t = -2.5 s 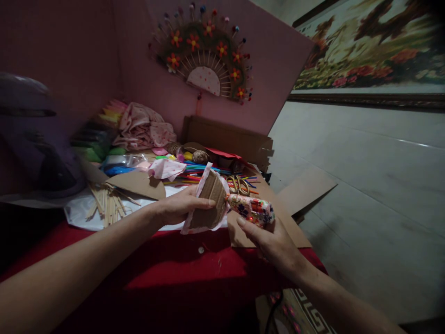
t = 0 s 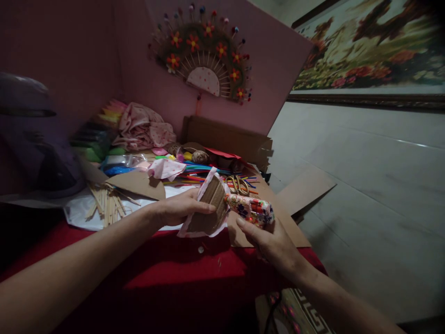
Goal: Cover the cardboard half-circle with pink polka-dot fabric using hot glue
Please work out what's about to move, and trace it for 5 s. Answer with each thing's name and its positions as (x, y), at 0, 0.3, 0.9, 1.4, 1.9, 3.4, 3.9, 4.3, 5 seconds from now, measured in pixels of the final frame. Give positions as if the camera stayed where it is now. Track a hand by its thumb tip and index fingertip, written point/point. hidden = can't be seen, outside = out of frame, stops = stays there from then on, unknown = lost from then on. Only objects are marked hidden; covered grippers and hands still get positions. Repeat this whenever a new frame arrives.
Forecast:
floral hot glue gun: (253, 211) (252, 207) (252, 205) (253, 213) (252, 222) (253, 216) (252, 211) (253, 214) (252, 210)
right hand: (238, 217)/(242, 225) (237, 214)/(239, 220) (236, 212)/(239, 220) (238, 219)/(234, 221) (237, 228)/(230, 224) (237, 223)/(230, 222) (237, 217)/(234, 218) (238, 219)/(234, 223) (237, 216)/(233, 214)

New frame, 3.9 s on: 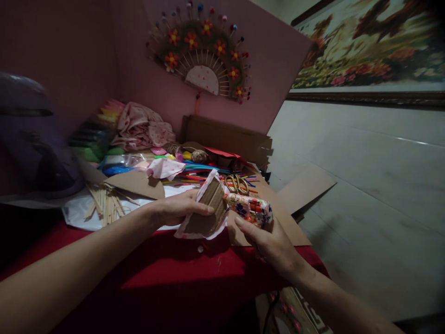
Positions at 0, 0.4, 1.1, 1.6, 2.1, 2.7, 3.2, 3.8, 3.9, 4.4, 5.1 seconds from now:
floral hot glue gun: (252, 210) (252, 213) (252, 208) (252, 208) (254, 212) (255, 218) (253, 221) (250, 213) (250, 212) (258, 210) (261, 215)
left hand: (216, 214)/(221, 206) (215, 214)/(220, 207) (215, 219)/(220, 214) (214, 221)/(221, 217) (215, 219)/(218, 213) (214, 218)/(219, 212) (214, 218)/(218, 212) (214, 220)/(219, 214) (214, 220)/(218, 214) (214, 214)/(222, 208) (212, 212)/(217, 206)
right hand: (237, 216)/(233, 217) (237, 218)/(234, 222) (237, 214)/(233, 213) (236, 214)/(234, 217) (239, 217)/(238, 229) (240, 224)/(237, 234) (240, 227)/(234, 229) (237, 217)/(233, 224) (236, 216)/(233, 220) (239, 215)/(249, 234) (258, 217)/(258, 212)

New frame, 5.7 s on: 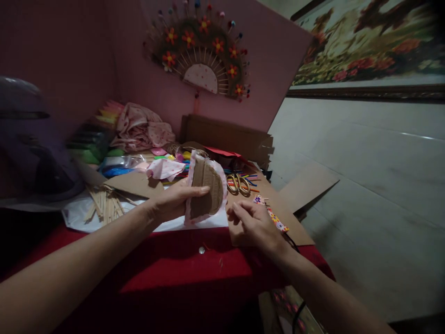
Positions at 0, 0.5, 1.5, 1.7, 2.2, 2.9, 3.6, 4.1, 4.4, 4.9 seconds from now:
cardboard half-circle with pink fabric: (205, 189) (194, 175) (198, 177) (198, 178) (195, 179) (197, 179) (201, 180) stops
left hand: (210, 190)/(217, 186) (198, 171)/(206, 164) (201, 173)/(208, 166) (201, 173)/(209, 165) (203, 175)/(207, 168) (203, 174)/(210, 169) (208, 179)/(216, 177) (209, 180)/(212, 172) (210, 183)/(215, 176) (213, 184)/(215, 177)
right hand: (232, 202)/(230, 219) (212, 186)/(210, 199) (209, 188)/(201, 211) (214, 185)/(203, 213) (213, 186)/(205, 213) (215, 179)/(211, 195) (219, 185)/(217, 204) (218, 186)/(212, 206) (225, 179)/(219, 191) (223, 182)/(221, 187)

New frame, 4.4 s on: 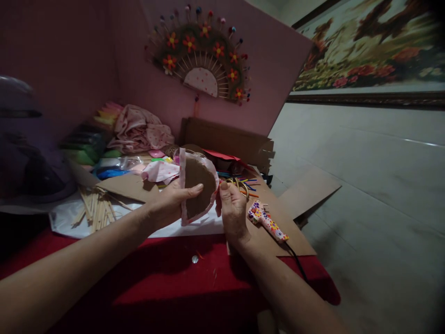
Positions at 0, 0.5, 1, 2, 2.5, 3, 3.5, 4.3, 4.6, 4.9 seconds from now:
left hand: (206, 187)/(211, 180) (208, 189)/(211, 181) (209, 191)/(211, 185) (210, 190)/(210, 183) (206, 189)/(213, 184) (206, 189)/(212, 184) (208, 191)/(211, 185) (210, 193)/(213, 186) (212, 198)/(214, 194) (213, 198)/(216, 194)
right hand: (222, 184)/(216, 196) (220, 187)/(218, 192) (217, 194)/(215, 196) (215, 192)/(216, 196) (217, 187)/(214, 196) (216, 187)/(212, 205) (215, 189)/(216, 206) (224, 182)/(215, 194) (224, 181)/(219, 193) (221, 185)/(220, 189)

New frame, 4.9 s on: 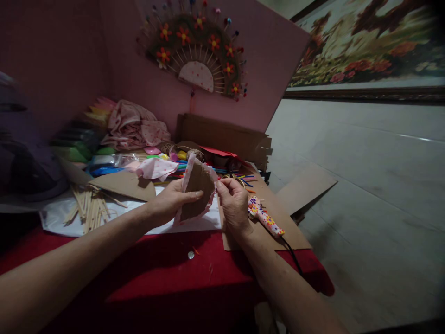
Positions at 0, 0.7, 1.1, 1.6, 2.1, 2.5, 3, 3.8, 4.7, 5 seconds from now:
cardboard half-circle with pink fabric: (196, 188) (194, 197) (195, 197) (192, 195) (191, 191) (189, 194) (192, 197) (190, 198) stops
left hand: (208, 194)/(211, 190) (205, 189)/(206, 182) (205, 191)/(204, 184) (202, 188)/(201, 181) (201, 188)/(200, 180) (203, 188)/(201, 180) (205, 191)/(203, 183) (205, 195)/(203, 186) (205, 194)/(204, 186) (203, 190)/(200, 182)
right hand: (217, 181)/(215, 185) (213, 185)/(212, 188) (216, 186)/(214, 189) (220, 180)/(215, 185) (210, 184)/(209, 197) (209, 185)/(209, 204) (220, 182)/(209, 194) (210, 188)/(211, 192) (209, 186)/(209, 192) (212, 186)/(214, 191)

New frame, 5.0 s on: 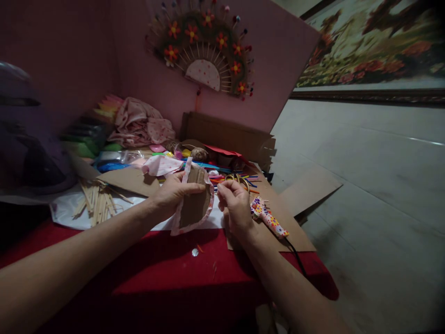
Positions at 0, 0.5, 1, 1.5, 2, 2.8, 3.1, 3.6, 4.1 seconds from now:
right hand: (218, 184)/(219, 190) (214, 193)/(211, 197) (214, 194)/(214, 196) (211, 195)/(212, 195) (219, 186)/(216, 191) (211, 184)/(213, 199) (209, 188)/(213, 201) (214, 185)/(214, 198) (209, 191)/(214, 199)

